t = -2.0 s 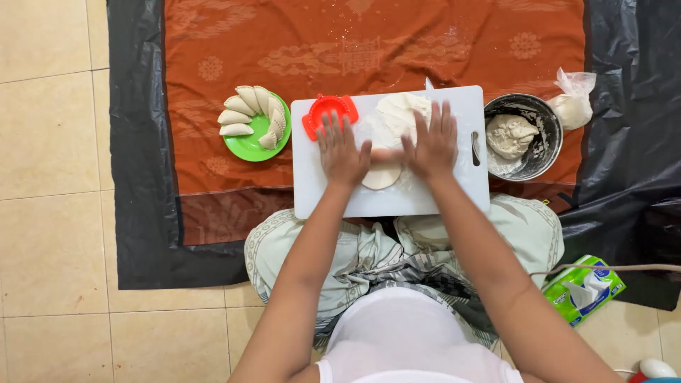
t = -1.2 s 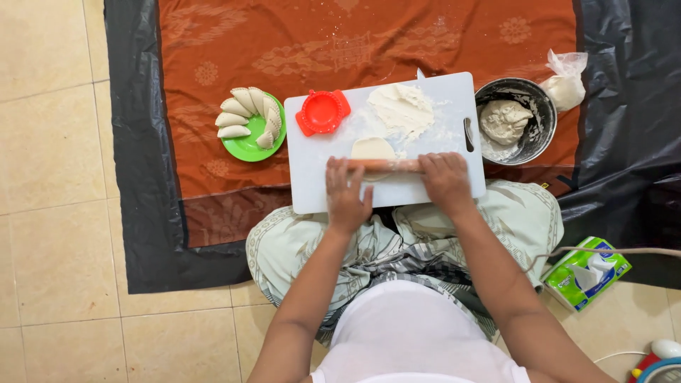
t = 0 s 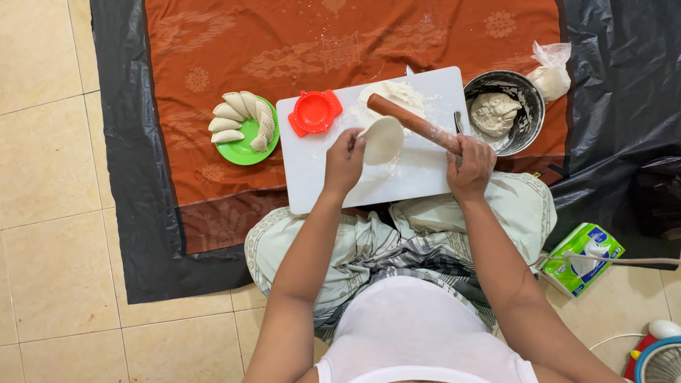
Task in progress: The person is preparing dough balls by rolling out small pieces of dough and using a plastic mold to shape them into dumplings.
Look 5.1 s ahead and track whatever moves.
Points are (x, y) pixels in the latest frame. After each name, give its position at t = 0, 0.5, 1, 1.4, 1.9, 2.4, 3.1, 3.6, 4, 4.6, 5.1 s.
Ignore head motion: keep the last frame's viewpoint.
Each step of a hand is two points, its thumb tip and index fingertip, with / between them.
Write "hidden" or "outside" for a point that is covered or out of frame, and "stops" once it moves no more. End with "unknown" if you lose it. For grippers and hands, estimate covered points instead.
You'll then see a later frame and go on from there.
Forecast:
wooden rolling pin: (424, 128) (424, 125) (423, 125) (423, 125) (440, 113) (432, 114) (432, 117) stops
flat round dough wrapper: (381, 140) (371, 158) (372, 165) (373, 172) (387, 151) (353, 161) (353, 173) (386, 158) (382, 135) (339, 168) (366, 170)
left hand: (361, 140)/(364, 132) (370, 162)/(356, 137) (381, 156)/(386, 135) (376, 159)/(376, 155) (432, 172)/(424, 145) (397, 169)/(379, 144) (357, 162)/(334, 154) (388, 142)/(387, 135) (404, 150)/(388, 121) (370, 173)/(338, 155) (391, 187)/(369, 159)

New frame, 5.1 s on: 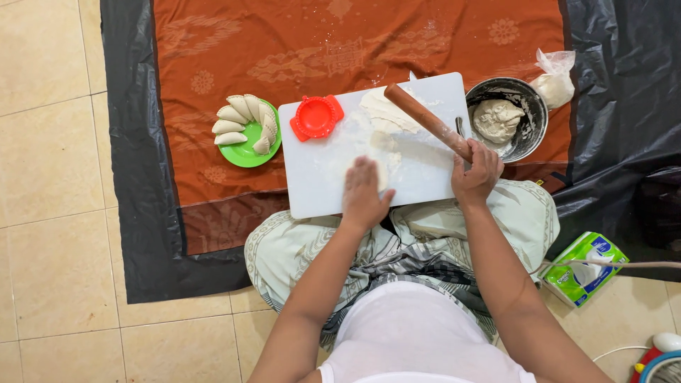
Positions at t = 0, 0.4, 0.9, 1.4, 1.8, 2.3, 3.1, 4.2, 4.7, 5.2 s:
wooden rolling pin: (431, 123) (430, 124) (431, 125) (429, 125) (429, 125) (428, 126) (427, 126) (387, 174) (373, 147) (377, 153)
flat round dough wrapper: (369, 174) (389, 156) (343, 166) (359, 173) (391, 152) (357, 160) (324, 174) (369, 162) stops
left hand: (394, 192)/(372, 163) (414, 171)/(392, 140) (380, 165)/(344, 151) (388, 187)/(364, 160) (424, 172)/(404, 138) (393, 160)/(360, 142) (346, 181)/(333, 165) (360, 175)/(342, 153) (346, 118)/(326, 99) (359, 131)/(337, 109)
right hand: (454, 154)/(467, 140) (452, 154)/(466, 141) (453, 155)/(466, 141) (452, 155)/(465, 141) (452, 154)/(465, 141) (451, 155)/(464, 141) (450, 156)/(462, 142) (407, 179)/(407, 168) (387, 114)/(394, 96) (393, 127)/(402, 105)

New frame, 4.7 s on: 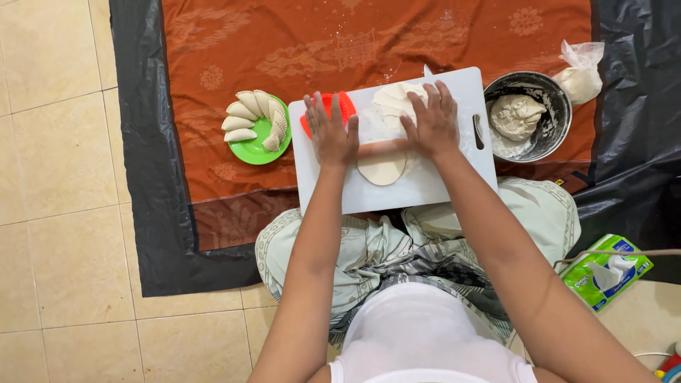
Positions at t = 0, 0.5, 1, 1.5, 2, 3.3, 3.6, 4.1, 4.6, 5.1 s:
wooden rolling pin: (385, 147) (389, 153) (390, 176) (379, 142) (392, 179) (425, 146) (395, 188) (383, 165) (379, 152) (385, 172)
left hand: (358, 117)/(337, 96) (371, 130)/(349, 107) (372, 173)/(345, 150) (354, 110)/(326, 89) (377, 193)/(345, 164) (337, 178)/(333, 168) (374, 178)/(353, 155) (358, 140)/(336, 117) (355, 113)/(333, 90) (365, 156)/(342, 132)
right hand: (400, 113)/(409, 94) (406, 127)/(416, 104) (407, 182)/(417, 153) (393, 110)/(408, 85) (413, 182)/(414, 162) (456, 168)/(462, 155) (413, 194)/(415, 179) (401, 145)/(410, 122) (401, 111)/(417, 81) (400, 162)/(413, 130)

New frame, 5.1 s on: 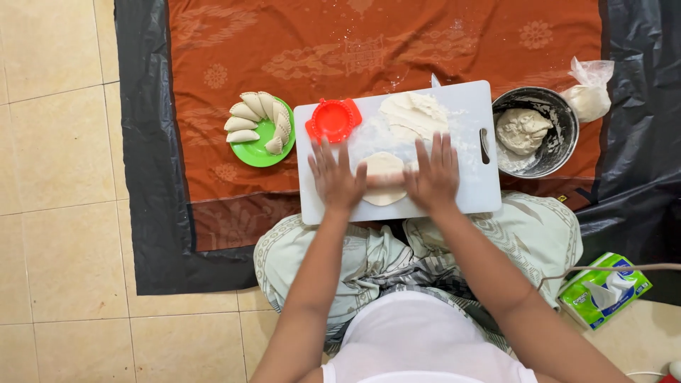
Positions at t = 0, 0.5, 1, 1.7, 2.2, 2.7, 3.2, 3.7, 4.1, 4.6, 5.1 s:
wooden rolling pin: (387, 180) (386, 164) (398, 172) (450, 131) (445, 134) (389, 174) (384, 157) (388, 173) (416, 151) (431, 145) (419, 159)
flat round dough wrapper: (382, 178) (382, 178) (382, 178) (383, 169) (363, 167) (368, 166) (368, 166) (368, 166) (364, 164) (365, 164) (375, 173)
left hand: (368, 163)/(345, 138) (369, 146)/(346, 123) (373, 194)/(359, 174) (370, 162)/(364, 165) (398, 195)/(390, 174) (363, 168)/(342, 147) (362, 138)/(335, 114) (327, 187)/(321, 178) (360, 160)/(336, 146) (348, 154)/(347, 157) (388, 185)/(372, 166)
right hand: (403, 170)/(416, 138) (403, 143)/(411, 114) (432, 180)/(430, 167) (469, 171)/(482, 156) (464, 172)/(477, 158) (409, 182)/(410, 166) (400, 139)/(413, 116) (421, 184)/(423, 166) (444, 177)/(454, 161) (455, 178)/(466, 163) (450, 183)/(459, 168)

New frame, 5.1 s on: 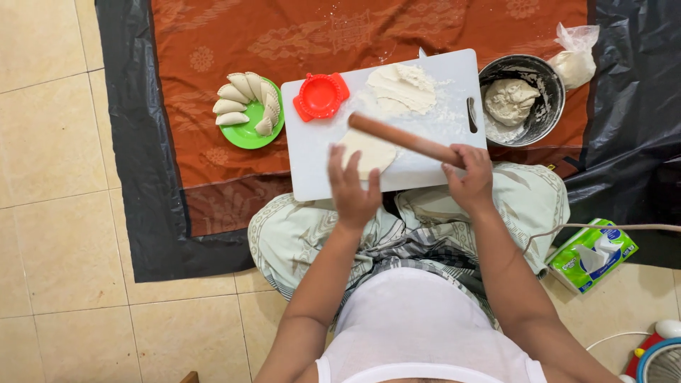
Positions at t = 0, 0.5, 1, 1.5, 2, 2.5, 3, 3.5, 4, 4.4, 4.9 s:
wooden rolling pin: (410, 141) (379, 157) (379, 178) (369, 139) (374, 162) (401, 108) (395, 100) stops
flat round dough wrapper: (368, 150) (368, 150) (368, 150) (368, 150) (368, 150) (368, 150) (368, 150) (368, 150) (368, 150) (358, 160) (356, 165)
red plastic dumpling mold: (320, 97) (320, 97) (320, 97) (320, 97) (320, 97) (320, 97) (320, 97) (316, 119) (308, 139) (305, 144) (305, 146)
left hand: (379, 168)/(361, 150) (362, 141)/(338, 118) (357, 171)/(336, 151) (347, 101)/(321, 77) (351, 144)/(327, 123) (328, 175)/(315, 153) (331, 150)/(324, 143) (334, 153)/(324, 133) (321, 162)/(316, 153) (321, 164)/(316, 156) (326, 167)/(320, 156)
right hand: (441, 164)/(450, 149) (397, 146)/(399, 127) (396, 192)/(401, 163) (389, 99)/(400, 76) (399, 164)/(400, 143) (430, 125)/(437, 115) (429, 112)/(431, 104) (421, 113)/(428, 107) (364, 155)/(368, 128) (371, 150)/(378, 136) (366, 153)/(369, 147)

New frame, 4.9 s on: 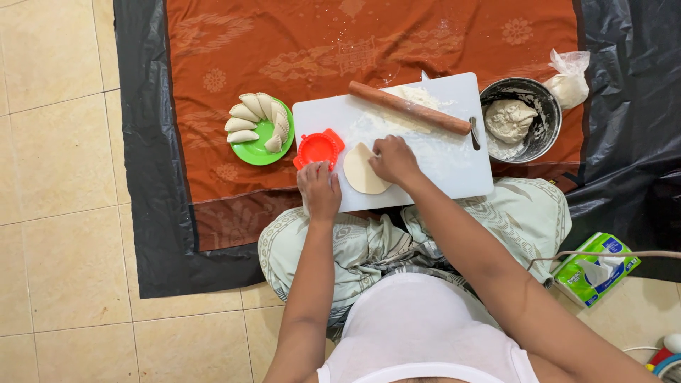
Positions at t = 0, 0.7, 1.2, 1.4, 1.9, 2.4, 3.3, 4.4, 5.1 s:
flat round dough wrapper: (367, 169) (475, 159) (387, 176) (390, 166) (392, 166) (389, 161) (382, 163) (382, 164) (381, 179)
red plastic dumpling mold: (318, 151) (392, 162) (395, 159) (393, 161) (389, 164) hidden hidden (382, 168) hidden
left hand: (335, 174)/(329, 163) (406, 181)/(400, 170) (354, 168)/(374, 157) (386, 160)/(378, 150) (376, 171)/(365, 158) (368, 166)/(358, 154) (359, 167)/(349, 162) (369, 173)/(351, 155) (379, 170)/(370, 160)
right hand: (375, 160)/(377, 155) (487, 153)/(487, 151) (409, 174)/(415, 160) (408, 167)/(411, 150) (408, 172)/(410, 157) (406, 173)/(407, 156) (392, 158)/(392, 133) (390, 155)/(392, 138) (389, 171)/(394, 149)

